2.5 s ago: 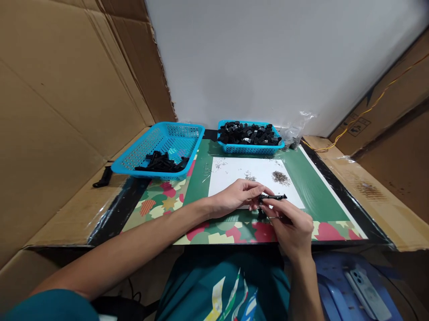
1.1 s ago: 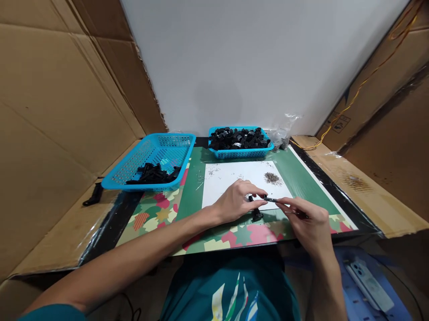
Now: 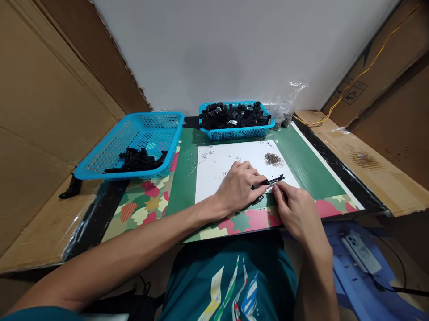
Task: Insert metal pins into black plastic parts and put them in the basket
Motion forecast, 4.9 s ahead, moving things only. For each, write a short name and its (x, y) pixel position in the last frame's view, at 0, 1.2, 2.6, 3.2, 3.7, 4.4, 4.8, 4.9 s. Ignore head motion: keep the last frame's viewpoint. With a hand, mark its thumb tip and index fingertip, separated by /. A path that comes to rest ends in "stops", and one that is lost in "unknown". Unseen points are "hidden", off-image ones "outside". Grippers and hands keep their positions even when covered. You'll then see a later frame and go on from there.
thin metal pick tool: (270, 188) (270, 189) hidden hidden (284, 172) (299, 163) (277, 180) (277, 181)
right hand: (275, 187)/(271, 195) (275, 187)/(272, 197) (283, 181)/(279, 192) (286, 172)/(284, 174) (279, 172)/(279, 176) (296, 170)/(290, 167) (281, 184)/(274, 184) (281, 185)/(273, 185)

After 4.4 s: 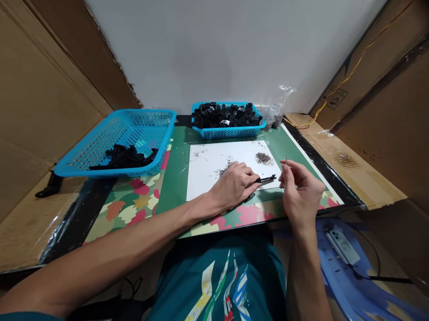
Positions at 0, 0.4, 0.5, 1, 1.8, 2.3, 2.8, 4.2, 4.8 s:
thin metal pick tool: (286, 162) (266, 178) (266, 179) (266, 179) (272, 176) (276, 175) (287, 168) (282, 170) (269, 162)
right hand: (283, 168)/(278, 165) (270, 182)/(264, 183) (269, 183)/(262, 183) (269, 183)/(262, 183) (264, 184)/(259, 189) (279, 179)/(273, 179) (288, 172)/(280, 174) (278, 169)/(276, 173) (265, 162)/(268, 167)

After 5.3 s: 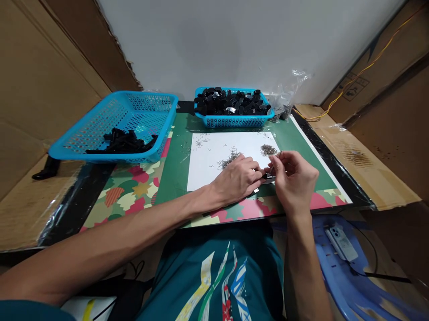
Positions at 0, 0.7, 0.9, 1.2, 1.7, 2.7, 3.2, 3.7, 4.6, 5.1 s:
long black plastic part: (265, 177) (270, 169) (269, 167) (250, 147) (207, 137) (230, 145) (233, 152) (230, 148) stops
thin metal pick tool: (276, 157) (305, 166) (294, 169) (286, 169) (244, 162) hidden hidden hidden hidden hidden
left hand: (262, 180)/(259, 181) (262, 173)/(263, 169) (262, 172)/(262, 168) (247, 149)/(243, 149) (217, 137)/(213, 134) (230, 159)/(236, 159) (234, 163)/(236, 165) (231, 161)/(234, 163) stops
right hand: (272, 157)/(274, 162) (310, 162)/(304, 168) (299, 165)/(293, 170) (286, 167)/(282, 174) (248, 162)/(247, 165) (242, 159)/(246, 164) (234, 161)/(239, 165) (233, 162)/(238, 164) (276, 159)/(278, 162) (270, 159)/(272, 162)

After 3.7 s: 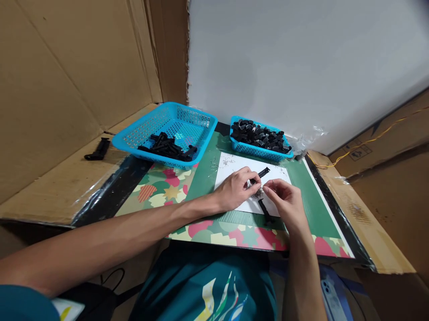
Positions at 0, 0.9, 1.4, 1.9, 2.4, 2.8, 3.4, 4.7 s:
long black plastic part: (261, 174) (258, 175) (257, 174) (257, 171) (273, 179) (271, 184) (270, 203) (271, 205)
left hand: (260, 185)/(260, 187) (258, 186)/(258, 188) (256, 185)/(257, 187) (257, 182)/(256, 184) (271, 194)/(272, 195) (270, 196)/(271, 198) (273, 210)/(277, 206) (275, 213)/(277, 210)
right hand: (263, 187)/(264, 189) (294, 193)/(293, 197) (287, 192)/(287, 194) (286, 193)/(286, 196) (278, 191)/(278, 195) (271, 193)/(271, 198) (281, 201)/(282, 210) (290, 200)/(283, 201)

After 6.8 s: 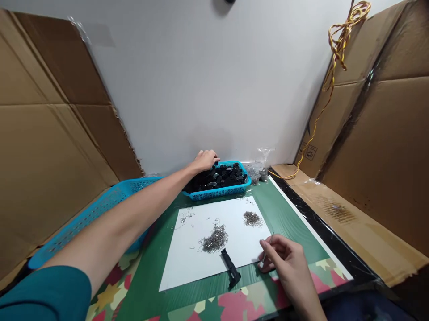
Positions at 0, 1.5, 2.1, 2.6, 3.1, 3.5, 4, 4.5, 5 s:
long black plastic part: hidden hidden hidden hidden (141, 196) (209, 215) (211, 225) (211, 224) (218, 230)
thin metal pick tool: (267, 247) (288, 243) (280, 243) (281, 244) (283, 246) (281, 245) (246, 244) (233, 237) hidden
left hand: (221, 160)/(219, 157) (151, 226)/(146, 225) (152, 230)/(144, 232) (148, 222)/(146, 222) (146, 197)/(144, 195) (204, 216)/(211, 213) (209, 228)/(213, 227) (210, 231)/(214, 229) (218, 245)/(225, 244)
right hand: (260, 240)/(263, 253) (275, 251)/(277, 240) (270, 250)/(272, 242) (271, 251)/(272, 243) (272, 251)/(274, 246) (273, 247)/(271, 247) (245, 242)/(248, 247) (234, 246)/(237, 247) (235, 245)/(240, 248)

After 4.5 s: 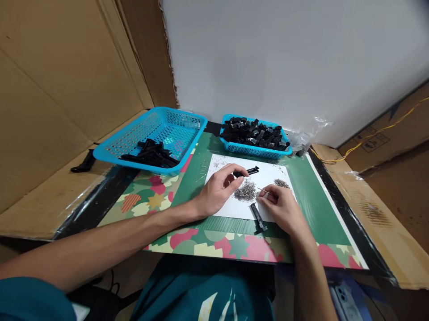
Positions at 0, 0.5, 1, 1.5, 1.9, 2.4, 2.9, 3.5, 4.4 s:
long black plastic part: (247, 172) (256, 180) (262, 198) (262, 194) (266, 194) (267, 199) (260, 198) (263, 204) (276, 212)
thin metal pick tool: (258, 191) hidden hidden hidden (274, 236) (266, 237) (263, 242) (263, 241) (293, 234)
left hand: (246, 178)/(248, 177) (255, 193)/(259, 194) (262, 202)/(258, 208) (258, 201)/(259, 205) (260, 211)/(264, 183) (260, 214)/(255, 200) (260, 219)/(248, 207) (258, 223)/(250, 208) (276, 221)/(267, 208)
right hand: (258, 198)/(259, 200) (269, 198)/(270, 202) (264, 206)/(263, 207) (265, 206)/(262, 208) (268, 214)/(266, 212) (265, 216)/(260, 214) (263, 218)/(258, 219) (269, 222)/(256, 219) (281, 216)/(276, 220)

